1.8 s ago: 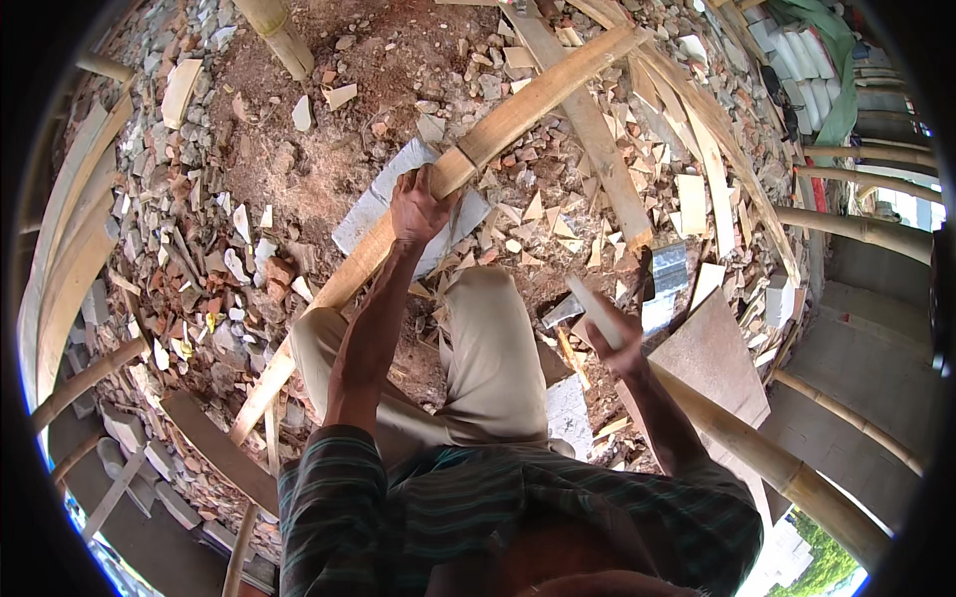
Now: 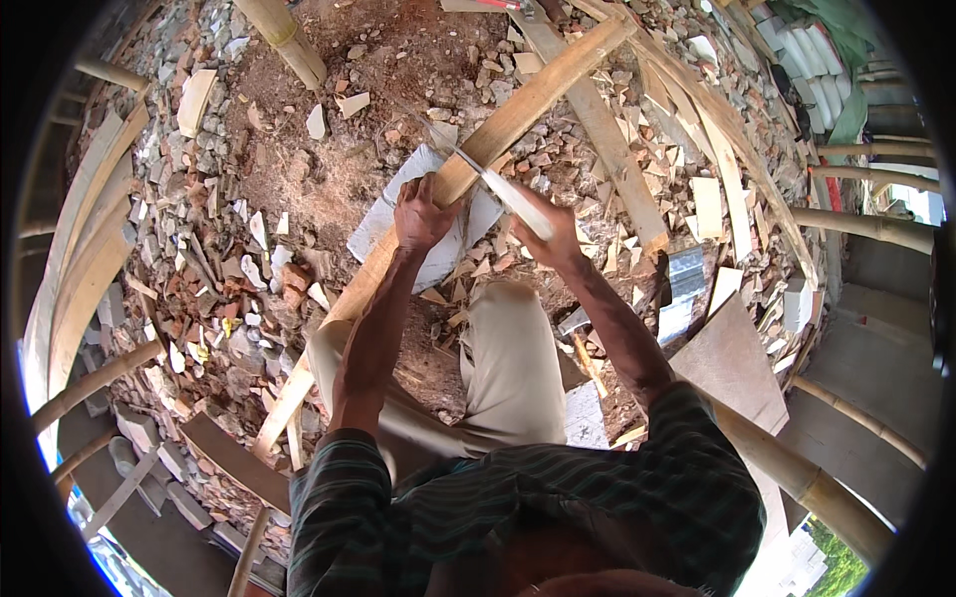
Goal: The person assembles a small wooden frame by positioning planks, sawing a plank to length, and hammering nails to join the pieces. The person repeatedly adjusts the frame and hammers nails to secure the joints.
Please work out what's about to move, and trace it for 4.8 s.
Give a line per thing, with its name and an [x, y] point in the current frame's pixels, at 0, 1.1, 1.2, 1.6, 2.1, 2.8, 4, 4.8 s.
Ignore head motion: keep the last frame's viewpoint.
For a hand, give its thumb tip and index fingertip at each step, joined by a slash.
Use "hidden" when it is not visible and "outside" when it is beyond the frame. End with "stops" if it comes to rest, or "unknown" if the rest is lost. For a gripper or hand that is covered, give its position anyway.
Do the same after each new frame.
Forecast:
hand saw with flag-pattern handle: [469, 161] [575, 282] [523, 209] [555, 231] [516, 166] [589, 244] [569, 237] [631, 243]
long wooden plank frame with brace: [367, 278] [365, 280] [363, 286] [362, 286] [359, 289] [355, 289] [348, 289] [348, 324]
left hand: [459, 203]/[433, 174] [454, 202]/[432, 175] [458, 203]/[433, 174] [452, 199]/[434, 175] [455, 203]/[429, 174] [447, 203]/[420, 175] [442, 201]/[415, 174] [439, 133]/[408, 114]
right hand: [529, 235]/[527, 198] [596, 323]/[599, 290] [558, 269]/[556, 237] [579, 295]/[580, 263] [536, 249]/[538, 216] [588, 308]/[596, 278] [578, 302]/[585, 275] [543, 295]/[564, 260]

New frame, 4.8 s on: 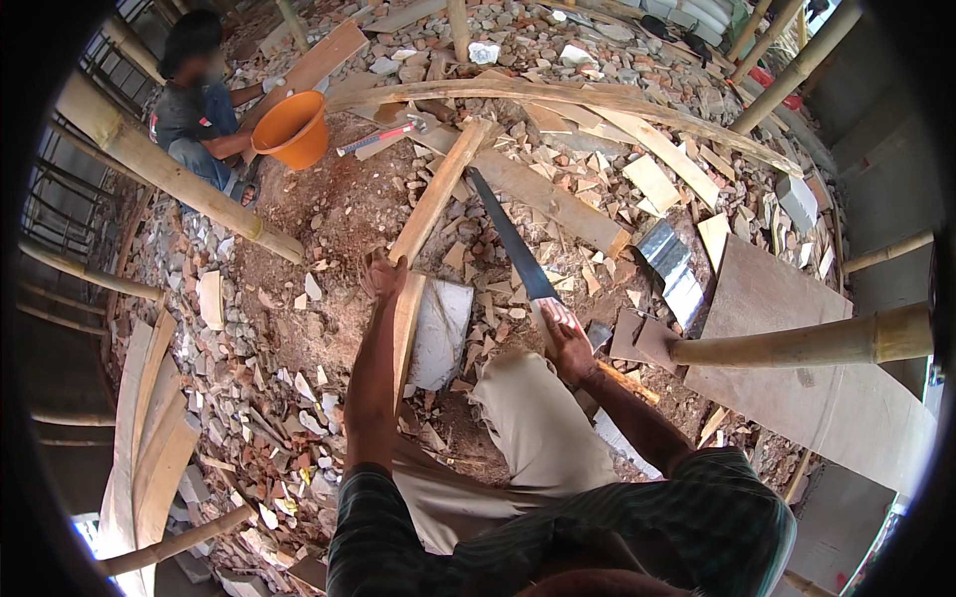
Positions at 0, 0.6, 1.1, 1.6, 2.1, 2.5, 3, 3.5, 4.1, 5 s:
hand saw with flag-pattern handle: [518, 254] [515, 267] [511, 291] stops
hatchet with wooden handle: [621, 376] [621, 376] [621, 376] [632, 361] [582, 308] [492, 303] [480, 288] [494, 286] [496, 285] [482, 296]
short wooden plank: [438, 194] [434, 177] [459, 335] [460, 349] [450, 359] [439, 381] [439, 381] [418, 384] [424, 375] [435, 369]
left hand: [405, 257]/[377, 253] [410, 214]/[387, 214] [409, 422]/[423, 417] [463, 441]/[438, 417] [456, 422]/[444, 419] [432, 429]/[428, 423] [423, 427]/[425, 424] [391, 423]/[389, 421] [396, 424]/[394, 422] [414, 432]/[408, 423]
right hand: [547, 341]/[545, 303] [518, 361]/[526, 325] [637, 364]/[643, 352] [656, 374]/[658, 366] [564, 347]/[580, 330] [510, 327]/[531, 317] [498, 312]/[511, 302] [506, 313]/[520, 309] [513, 311]/[524, 307] [492, 323]/[505, 312]

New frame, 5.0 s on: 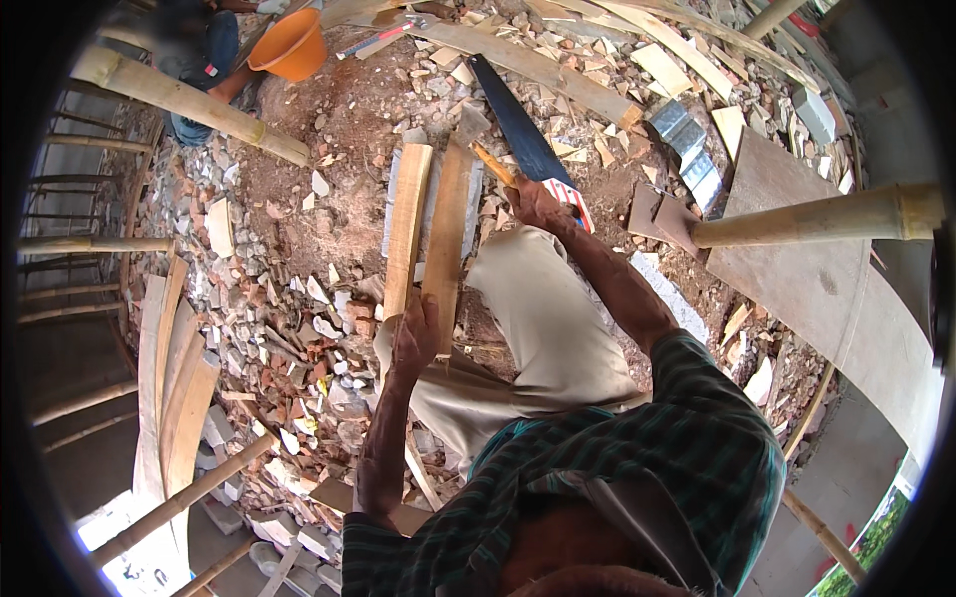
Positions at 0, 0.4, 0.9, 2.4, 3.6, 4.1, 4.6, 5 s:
hatchet with wooden handle: [491, 161] [501, 152] [499, 164] [488, 144] [492, 138] [484, 126] [472, 118] [473, 144]
left hand: [426, 308]/[420, 301] [438, 317]/[426, 299] [445, 310]/[440, 306] [448, 302]/[449, 306] [453, 314]/[449, 310] stops
right hand: [504, 189]/[517, 179] [511, 170]/[525, 172] [510, 193]/[523, 184] [492, 168]/[504, 168] [511, 169]/[527, 165] [496, 166]/[512, 164] [489, 159]/[503, 155] [493, 175]/[507, 171]

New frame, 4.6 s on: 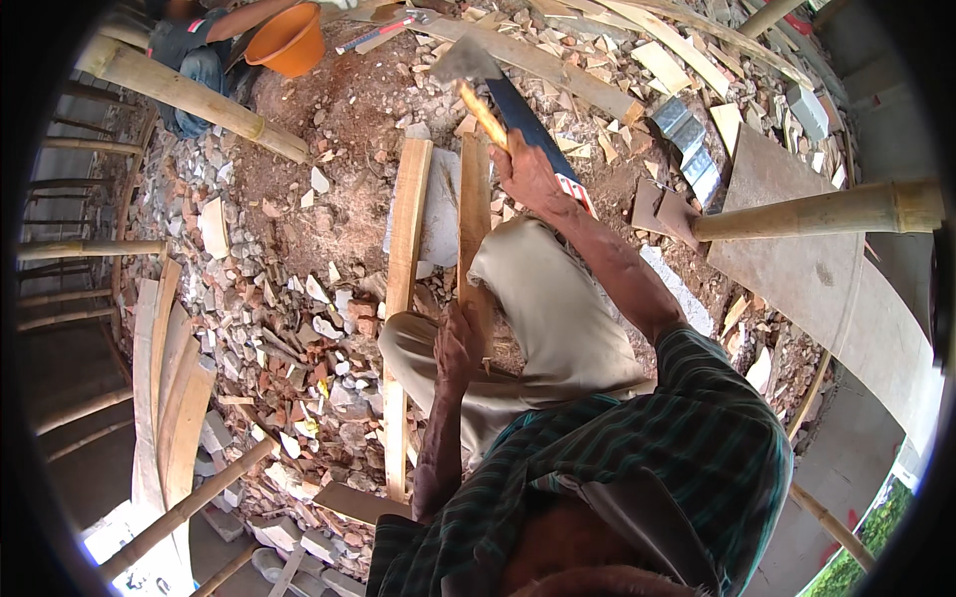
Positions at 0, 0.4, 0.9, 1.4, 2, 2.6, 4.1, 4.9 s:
hatchet with wooden handle: [481, 112] [480, 139] [503, 137] [483, 137] [572, 63] [589, 75] [534, 112] [621, 197]
short wooden plank: [474, 231] [473, 233] [474, 234] [475, 233] [474, 234] [475, 238] [478, 233] [438, 239]
left hand: [467, 310]/[458, 298] [467, 314]/[457, 300] [471, 315]/[463, 305] [474, 320]/[460, 300] [475, 328]/[464, 305] [478, 325]/[467, 310] [480, 324]/[471, 304] [413, 334]/[479, 300]
right hand: [498, 154]/[512, 150] [500, 170]/[514, 166] [512, 166]/[524, 170] [496, 171]/[507, 170] [559, 100]/[561, 111] [565, 124]/[564, 129] [525, 134]/[532, 141] [565, 160]/[571, 147]

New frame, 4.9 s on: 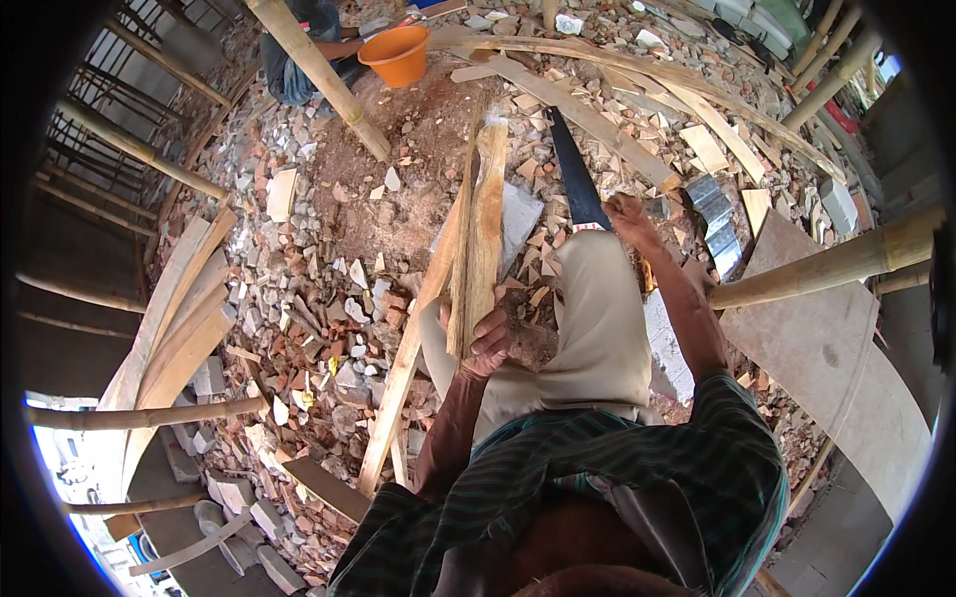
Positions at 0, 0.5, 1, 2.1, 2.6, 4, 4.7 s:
long wooden plank frame with brace: [411, 340] [411, 340] [422, 333] [167, 335] [260, 262] [503, 470] [571, 463]
short wooden plank: [484, 239] [539, 240] [549, 231] [660, 211] [688, 243] [698, 263] [698, 263]
left hand: [442, 302]/[505, 288] [466, 322]/[456, 308] [418, 387]/[384, 371] [127, 372]/[126, 362] [84, 290]/[107, 267] [287, 540]/[326, 485] [448, 498]/[474, 475]
right hand: [603, 208]/[611, 200] [531, 202]/[527, 204] [555, 233]/[542, 225] [643, 171]/[635, 186] [671, 284]/[705, 257] [742, 372]/[748, 344] [723, 386]/[742, 358]

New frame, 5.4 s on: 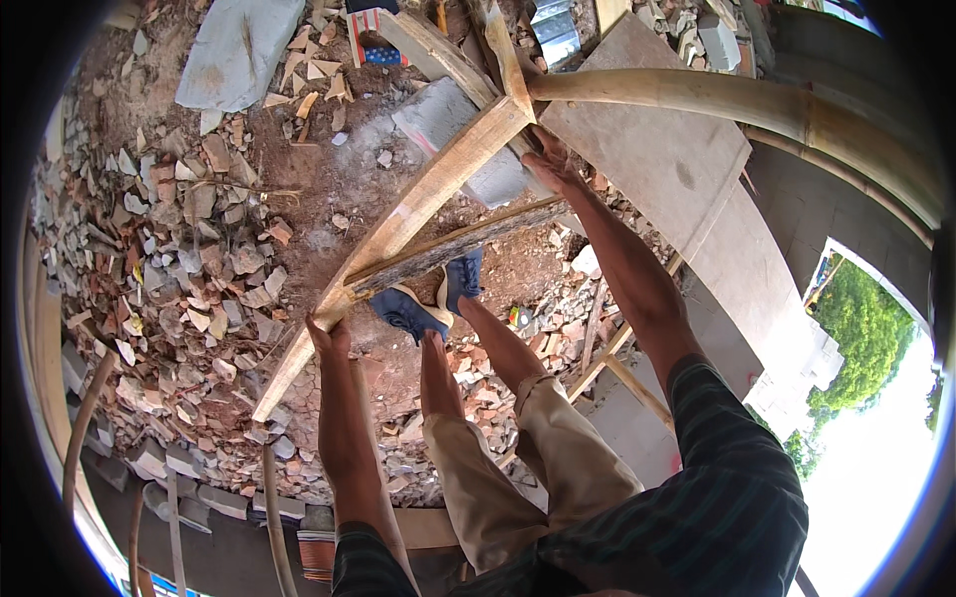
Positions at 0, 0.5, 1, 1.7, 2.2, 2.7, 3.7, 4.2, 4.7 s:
long wooden plank frame with brace: [381, 246] [375, 248] [370, 248] [374, 252] [364, 252] [350, 266] stops
short wooden plank: [508, 63] [508, 63] [508, 63] [508, 63] [516, 82] [501, 62] [426, 169] [430, 169] [410, 139]
left hand: [302, 312]/[317, 301] [304, 307]/[317, 317] [389, 273]/[349, 242] [380, 249]/[361, 256] [362, 248]/[341, 250] [389, 266]/[339, 256] [411, 230]/[362, 217] [421, 216]/[371, 193] [413, 186]/[379, 171]
right hand: [523, 160]/[529, 125] [519, 158]/[529, 119] [513, 165]/[518, 124] [513, 154]/[519, 118] [529, 135]/[525, 127] [497, 123]/[525, 91] [410, 205]/[391, 205] [390, 225]/[385, 216] [389, 242]/[395, 227]

